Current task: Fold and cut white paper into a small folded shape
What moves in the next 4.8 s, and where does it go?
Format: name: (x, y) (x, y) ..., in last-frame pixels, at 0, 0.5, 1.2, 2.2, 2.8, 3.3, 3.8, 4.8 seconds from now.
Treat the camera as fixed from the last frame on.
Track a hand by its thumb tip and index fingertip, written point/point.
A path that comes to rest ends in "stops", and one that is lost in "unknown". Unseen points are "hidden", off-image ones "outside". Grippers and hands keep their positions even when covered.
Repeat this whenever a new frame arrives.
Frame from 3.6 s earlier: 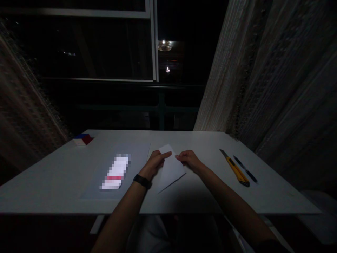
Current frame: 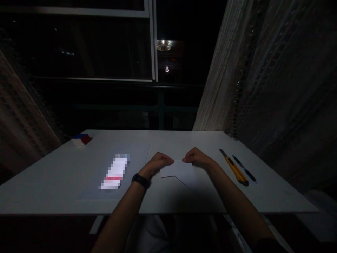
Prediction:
folded white paper: (183, 172) (181, 172) (193, 165) (182, 163) (182, 160) (183, 160) (181, 156) (178, 158)
left hand: (174, 162)/(173, 163) (176, 162)/(174, 165) (174, 161)/(174, 163) (172, 156)/(171, 157) (171, 155)/(172, 155) (169, 148)/(172, 154) (171, 154)/(169, 153) (172, 155)/(169, 154)
right hand: (183, 161)/(186, 163) (181, 161)/(184, 162) (194, 153)/(197, 155) (191, 152)/(186, 143) (188, 159)/(182, 144) (183, 154)/(183, 151) unknown

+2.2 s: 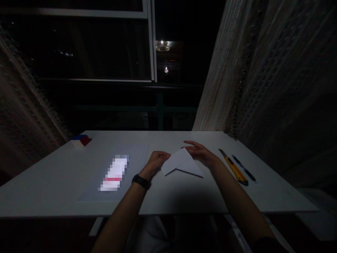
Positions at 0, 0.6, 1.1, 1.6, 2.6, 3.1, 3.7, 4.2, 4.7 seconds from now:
folded white paper: (182, 163) (182, 161) (183, 161) (180, 157) (178, 159) (179, 161) (182, 161) (181, 161) (175, 159)
left hand: (172, 156)/(171, 157) (170, 155)/(172, 155) (168, 148)/(172, 155) (171, 154)/(168, 154) (172, 156)/(169, 155) (172, 157)/(170, 157) (171, 157)/(171, 156) (165, 153)/(166, 149) (167, 150)/(166, 152)
right hand: (191, 152)/(186, 143) (188, 159)/(182, 144) (183, 154)/(183, 152) unknown

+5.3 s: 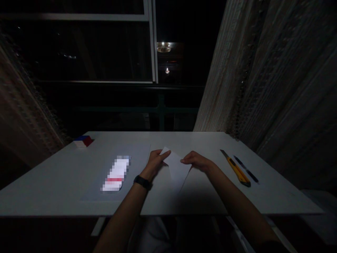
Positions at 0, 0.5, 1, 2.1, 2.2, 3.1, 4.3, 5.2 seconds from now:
folded white paper: (177, 169) (182, 167) (184, 173) (183, 168) (184, 168) (184, 167) (184, 171) (183, 170)
left hand: (170, 152)/(170, 156) (171, 152)/(169, 158) (179, 166)/(175, 167) (177, 161)/(176, 163) stops
right hand: (182, 163)/(183, 167) (184, 159)/(187, 163) (182, 161)/(185, 164) (183, 153)/(185, 159) unknown

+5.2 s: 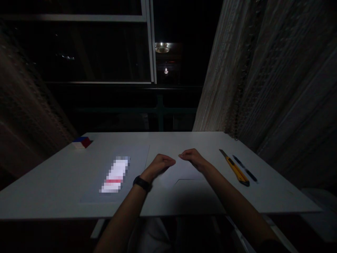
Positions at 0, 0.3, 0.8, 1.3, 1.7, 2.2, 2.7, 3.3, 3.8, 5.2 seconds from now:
folded white paper: (182, 170) (183, 169) (189, 162) (193, 159) (184, 165) (181, 156) (184, 163) (182, 159) (179, 156) (177, 154)
left hand: (176, 163)/(175, 164) (177, 164)/(175, 165) (175, 163)/(174, 165) (172, 158)/(173, 160) (176, 159)/(174, 163) (170, 153)/(170, 157) (172, 155)/(173, 157) (172, 154)/(170, 157) (168, 152)/(167, 155) (167, 150)/(167, 153)
right hand: (179, 157)/(182, 159) (180, 155)/(182, 158) (190, 149)/(191, 149) (195, 147)/(196, 147) (184, 151)/(185, 151) (188, 154)/(183, 142) (185, 159)/(180, 149) (185, 152)/(186, 153) (185, 152)/(185, 150) (185, 148)/(184, 149)

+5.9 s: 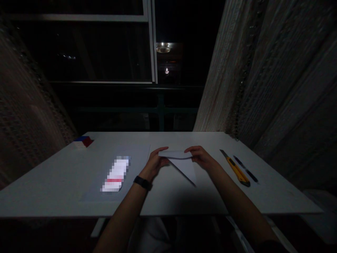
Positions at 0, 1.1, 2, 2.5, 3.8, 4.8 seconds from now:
folded white paper: (181, 162) (178, 161) (170, 158) (176, 173) (190, 168) (191, 171)
yellow utility knife: (237, 170) (237, 170) (237, 170) (237, 170) (237, 170) (230, 162)
left hand: (167, 154)/(168, 148) (163, 148)/(165, 150) (169, 152)/(169, 154) (178, 167)/(169, 168) (175, 162)/(171, 170) (186, 168)/(186, 165)
right hand: (189, 155)/(185, 152) (190, 159)/(183, 154) (184, 157)/(179, 147) (178, 159)/(183, 161) (203, 156)/(204, 157) (229, 164)/(239, 168)

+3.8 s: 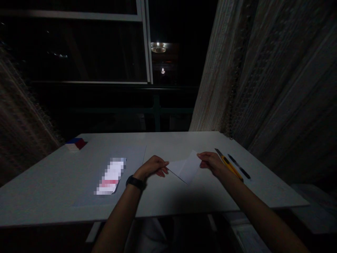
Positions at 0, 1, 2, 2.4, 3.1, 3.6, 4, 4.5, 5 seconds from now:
folded white paper: (185, 167) (186, 170) (186, 173) (183, 171) (185, 173) (186, 174) (186, 174) (185, 173) (182, 172)
yellow utility knife: (230, 165) (224, 160) (202, 170) (203, 174) (204, 174) (201, 169) (201, 169) (200, 169) (199, 176)
left hand: (170, 163)/(167, 171) (182, 168)/(182, 165) (181, 168)/(177, 168) (177, 165)/(174, 166) (184, 174)/(184, 169) (184, 174)/(185, 170) (182, 170)/(181, 169) (181, 168)/(178, 169) (178, 166)/(176, 168)
right hand: (198, 155)/(199, 156) (223, 163)/(233, 166) (208, 173)/(208, 171) (209, 176)/(207, 174) (211, 176)/(209, 173) (208, 172)/(208, 170) (209, 173)/(208, 171) (207, 173)/(208, 171) (204, 179)/(203, 175)

